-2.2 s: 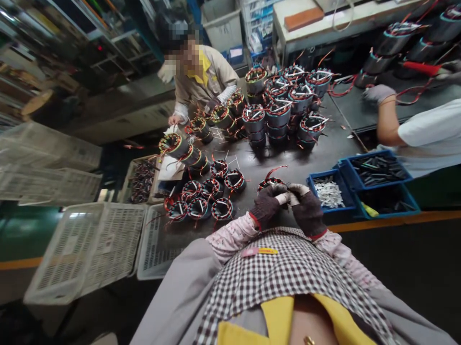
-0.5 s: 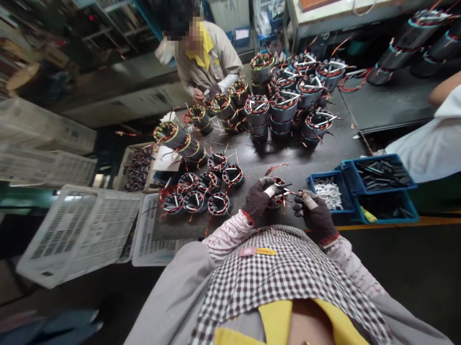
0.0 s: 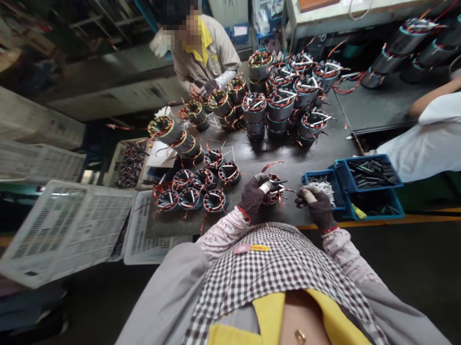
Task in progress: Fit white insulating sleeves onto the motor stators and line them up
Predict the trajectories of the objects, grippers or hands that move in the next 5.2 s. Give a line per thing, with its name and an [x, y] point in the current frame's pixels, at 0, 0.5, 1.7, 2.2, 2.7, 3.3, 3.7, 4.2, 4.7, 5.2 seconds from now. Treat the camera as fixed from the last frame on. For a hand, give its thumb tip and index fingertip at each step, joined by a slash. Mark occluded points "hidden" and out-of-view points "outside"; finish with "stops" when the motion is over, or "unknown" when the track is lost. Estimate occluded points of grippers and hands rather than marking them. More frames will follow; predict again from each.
motor stator with red wires: [271, 190] [272, 190] [275, 190] [273, 189] [275, 190] [274, 190] [272, 191] [273, 186] [280, 189] [275, 188]
right hand: [300, 190]/[301, 191] [288, 188]/[289, 190] [286, 179]/[286, 184] [345, 185]/[341, 182] [348, 180]/[347, 177] [301, 192]/[297, 190] [295, 190]/[292, 191] [285, 191]/[279, 181] [310, 190]/[305, 188] [292, 199]/[291, 198]

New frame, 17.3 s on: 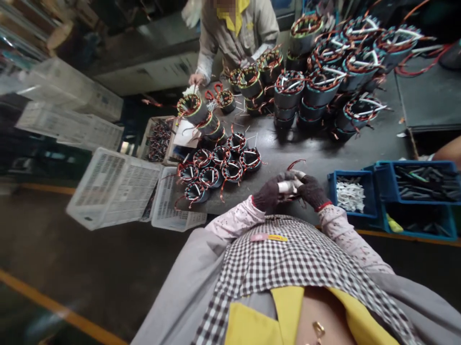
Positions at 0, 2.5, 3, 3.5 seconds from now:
motor stator with red wires: [291, 186] [224, 191] stops
left hand: [293, 183]/[294, 182] [287, 185]/[282, 183] [289, 206]/[290, 197] [281, 200]/[285, 198]
right hand: [288, 180]/[286, 175] [284, 181]/[287, 185] stops

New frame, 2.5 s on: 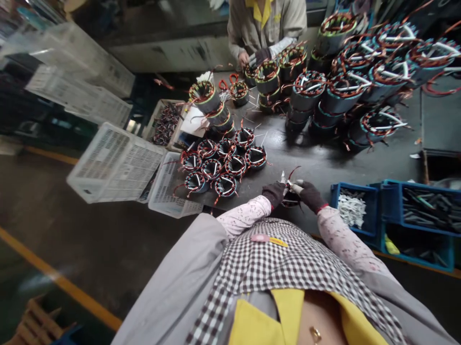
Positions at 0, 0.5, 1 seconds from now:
left hand: [289, 188]/[284, 185] [288, 210]/[291, 201] [281, 203]/[285, 201]

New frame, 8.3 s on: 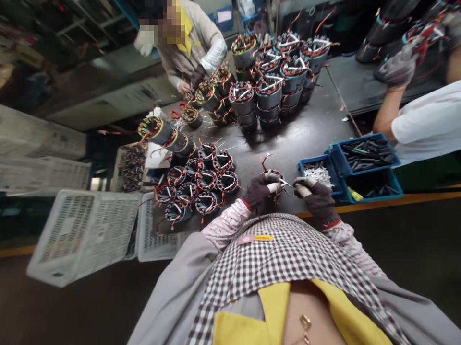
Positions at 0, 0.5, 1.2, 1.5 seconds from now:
left hand: [284, 185]/[280, 181] [276, 177]/[271, 175] stops
right hand: [296, 186]/[291, 182] [301, 193]/[299, 188] [297, 188]/[299, 189] [288, 185]/[289, 186]

